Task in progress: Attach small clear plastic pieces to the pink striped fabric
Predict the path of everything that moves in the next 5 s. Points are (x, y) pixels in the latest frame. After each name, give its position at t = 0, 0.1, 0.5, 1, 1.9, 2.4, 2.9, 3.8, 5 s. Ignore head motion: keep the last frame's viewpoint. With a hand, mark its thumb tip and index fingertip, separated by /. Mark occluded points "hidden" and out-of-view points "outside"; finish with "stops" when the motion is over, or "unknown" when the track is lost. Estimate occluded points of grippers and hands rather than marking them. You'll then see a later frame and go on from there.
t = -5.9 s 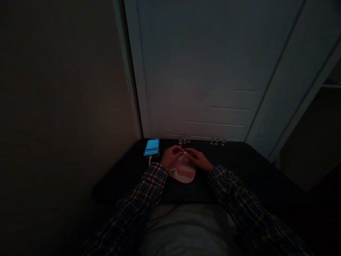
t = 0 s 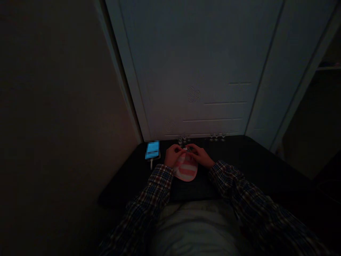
right hand: (188, 154)/(186, 148) (188, 154)/(186, 147) (189, 153)/(187, 147) (189, 153)/(187, 146) (189, 153)/(186, 146) (189, 153)/(186, 146) (189, 154)/(186, 147) (189, 154)/(188, 143) (191, 148)/(192, 152)

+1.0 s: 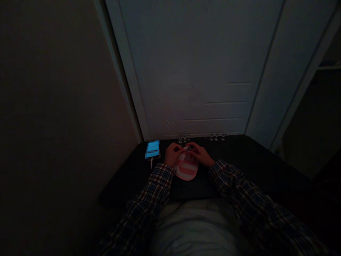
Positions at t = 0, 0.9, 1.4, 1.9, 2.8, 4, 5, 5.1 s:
left hand: (185, 150)/(182, 151) (185, 150)/(183, 152) (185, 149)/(182, 151) (185, 150)/(184, 151) (186, 151)/(185, 151) (184, 148)/(185, 146) (183, 147)/(184, 143) (183, 147)/(184, 143)
right hand: (189, 153)/(187, 145) (189, 153)/(186, 146) (189, 152)/(186, 145) (189, 153)/(186, 146) (189, 154)/(188, 143) (191, 147)/(192, 152) stops

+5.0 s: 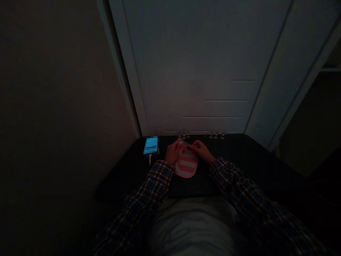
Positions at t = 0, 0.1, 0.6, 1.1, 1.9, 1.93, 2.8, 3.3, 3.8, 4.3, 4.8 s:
left hand: (183, 144)/(184, 140) (182, 144)/(184, 140) (183, 145)/(184, 139) (184, 143)/(183, 145) (177, 141)/(179, 141) (177, 141)/(179, 141) (183, 145)/(182, 139) stops

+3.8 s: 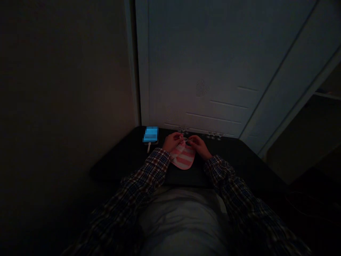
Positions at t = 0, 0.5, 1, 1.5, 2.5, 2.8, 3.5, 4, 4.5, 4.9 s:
left hand: (184, 139)/(183, 136) (185, 140)/(184, 137) (184, 140)/(183, 136) (184, 140)/(184, 137) (185, 140)/(184, 136) (186, 143)/(185, 138) (187, 142)/(186, 137) (186, 144)/(187, 137) (187, 146)/(187, 140) (188, 146)/(187, 143)
right hand: (190, 142)/(189, 139) (192, 140)/(189, 144) (191, 141)/(188, 143) (190, 141)/(188, 143) (189, 143)/(188, 142) (189, 143)/(188, 142) (187, 146)/(186, 147) (187, 145)/(187, 146) (189, 144)/(189, 142) (191, 141)/(191, 140)

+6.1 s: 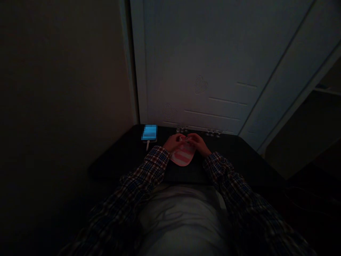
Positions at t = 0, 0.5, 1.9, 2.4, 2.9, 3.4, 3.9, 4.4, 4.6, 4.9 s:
left hand: (186, 142)/(186, 139) (185, 139)/(184, 137) (186, 142)/(185, 140) (185, 142)/(187, 141) (180, 133)/(180, 134) (184, 138)/(186, 139) (182, 137)/(184, 139) (183, 142)/(186, 140) stops
right hand: (189, 140)/(188, 136) (190, 138)/(189, 137) (190, 138)/(190, 138) (194, 136)/(194, 136) (187, 141)/(188, 141) (186, 145)/(184, 144) stops

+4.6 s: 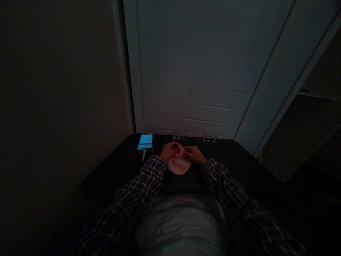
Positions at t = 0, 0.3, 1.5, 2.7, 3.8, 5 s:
small clear plastic piece: hidden hidden (182, 148) hidden (212, 143) hidden
left hand: (180, 150)/(182, 148) (180, 150)/(181, 149) (182, 147)/(182, 150) (177, 155)/(177, 159) (177, 147)/(178, 149) (167, 142)/(169, 142)
right hand: (183, 152)/(181, 151) (183, 152)/(181, 152) (185, 150)/(184, 149) (189, 152)/(187, 153) (211, 143)/(212, 146) (181, 143)/(173, 140)

